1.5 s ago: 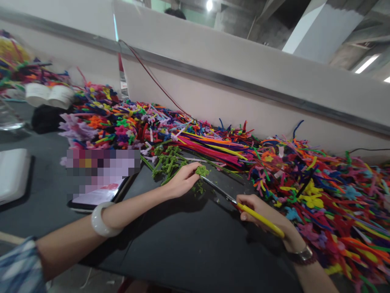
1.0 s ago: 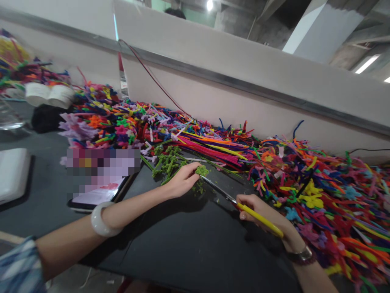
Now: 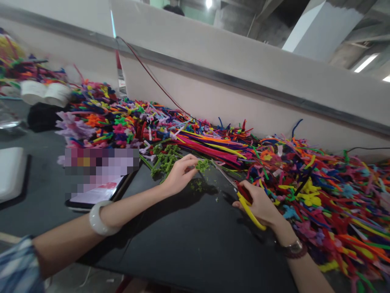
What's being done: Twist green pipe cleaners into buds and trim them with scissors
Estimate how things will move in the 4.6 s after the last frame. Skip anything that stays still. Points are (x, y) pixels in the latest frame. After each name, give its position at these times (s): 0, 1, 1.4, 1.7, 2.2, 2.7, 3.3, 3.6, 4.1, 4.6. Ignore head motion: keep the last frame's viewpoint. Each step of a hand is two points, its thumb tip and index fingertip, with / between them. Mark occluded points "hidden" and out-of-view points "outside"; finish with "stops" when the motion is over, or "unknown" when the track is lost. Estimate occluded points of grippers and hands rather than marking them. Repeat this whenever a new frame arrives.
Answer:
left hand: (196, 169)/(200, 172) (202, 169)/(206, 170) (201, 169)/(206, 170) (202, 171)/(207, 163) (202, 169)/(206, 164) (201, 171)/(205, 164) (201, 167)/(200, 162) stops
right hand: (234, 201)/(240, 193) (229, 205)/(240, 200) (232, 201)/(243, 198) (234, 200)/(239, 189) (231, 201)/(242, 195) (231, 202)/(243, 197) (234, 195)/(240, 185) (234, 196)/(240, 186) (233, 196)/(241, 189) (234, 195)/(241, 184)

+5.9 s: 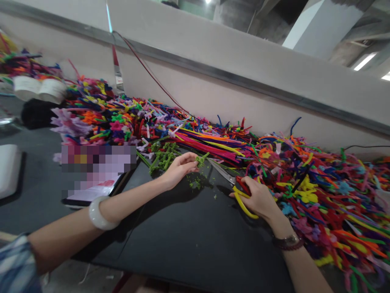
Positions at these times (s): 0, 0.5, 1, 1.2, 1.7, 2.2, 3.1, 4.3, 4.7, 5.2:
green pipe cleaner bud with stem: (201, 160) (201, 160) (201, 161) (201, 161) (201, 161) (200, 161) (201, 161) (202, 172) (203, 176) (203, 176)
left hand: (199, 163)/(199, 158) (198, 164)/(199, 160) (198, 163)/(198, 159) (198, 163)/(198, 159) (198, 163)/(198, 160) (198, 163)/(198, 160) (199, 164)/(198, 161) (197, 164)/(198, 163) (200, 169)/(200, 168) (200, 170)/(202, 170)
right hand: (233, 192)/(240, 187) (232, 195)/(238, 189) (232, 196)/(238, 190) (232, 196)/(238, 189) (232, 195)/(239, 191) (236, 189)/(241, 181) (230, 197)/(236, 189) (240, 187)/(248, 178) (239, 188)/(246, 179) (243, 186)/(247, 179)

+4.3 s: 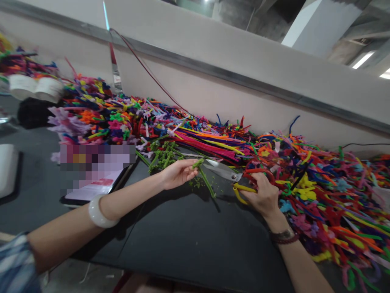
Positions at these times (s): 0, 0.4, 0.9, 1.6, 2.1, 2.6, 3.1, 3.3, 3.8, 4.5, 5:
green pipe cleaner bud with stem: (201, 171) (203, 174) (202, 175) (197, 172) (196, 170) (196, 173) (195, 173) (196, 172) (203, 165) (200, 159) (202, 163)
right hand: (240, 185)/(247, 176) (239, 186)/(245, 177) (242, 185)/(246, 177) (239, 186)/(247, 177) (238, 187)/(246, 179) (237, 188)/(245, 179) (237, 189)/(243, 180) (238, 188)/(244, 180) (238, 184)/(245, 176) (231, 192)/(239, 178) (235, 184)/(244, 175)

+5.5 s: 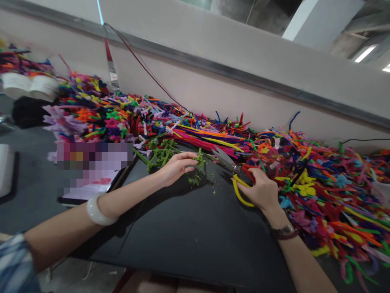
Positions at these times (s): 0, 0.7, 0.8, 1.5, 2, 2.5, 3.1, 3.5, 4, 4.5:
scissors with yellow and red handles: (236, 169) (234, 170) (233, 168) (236, 169) (231, 176) (230, 176) (234, 172) (231, 176) stops
green pipe cleaner bud with stem: (200, 160) (199, 158) (199, 158) (194, 152) (198, 153) stops
right hand: (236, 179)/(246, 170) (243, 178)/(244, 167) (245, 177)/(243, 166) (240, 178)/(246, 170) (234, 185)/(238, 174) (233, 186)/(236, 176) (235, 183)/(240, 173) (231, 188)/(237, 174) stops

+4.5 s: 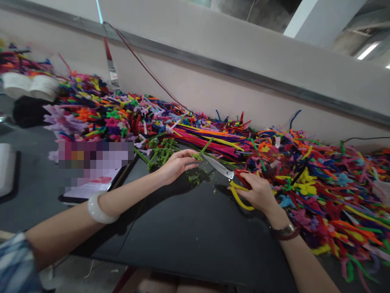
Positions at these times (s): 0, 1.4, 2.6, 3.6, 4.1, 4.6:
scissors with yellow and red handles: (232, 176) (232, 174) (235, 171) (234, 173) (238, 170) (239, 167)
green pipe cleaner bud with stem: (200, 154) (200, 153) (197, 163) (194, 170) stops
right hand: (232, 187)/(237, 175) (235, 184)/(240, 172) (239, 180)/(246, 168) (240, 181)/(245, 171) (242, 179)/(248, 170) (238, 177)/(250, 165)

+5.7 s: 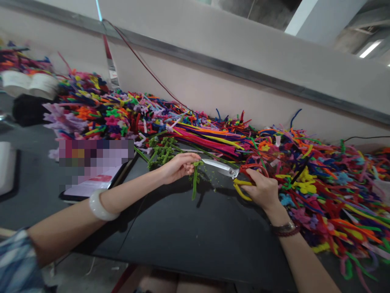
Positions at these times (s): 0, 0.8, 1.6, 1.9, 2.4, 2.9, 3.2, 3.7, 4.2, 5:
scissors with yellow and red handles: (236, 173) (235, 173) (244, 165) (239, 167) (242, 165) (234, 175) (233, 177) (232, 177) stops
green pipe cleaner bud with stem: (196, 170) (196, 171) (199, 172) (198, 170) (203, 167) (202, 154) (202, 156) (201, 155) (203, 158) (203, 159)
right hand: (241, 180)/(243, 170) (239, 178)/(245, 171) (241, 175)/(248, 165) (244, 173)/(250, 166) (241, 175)/(248, 164) (233, 186)/(237, 175) (232, 187)/(236, 176) (232, 189)/(236, 178) stops

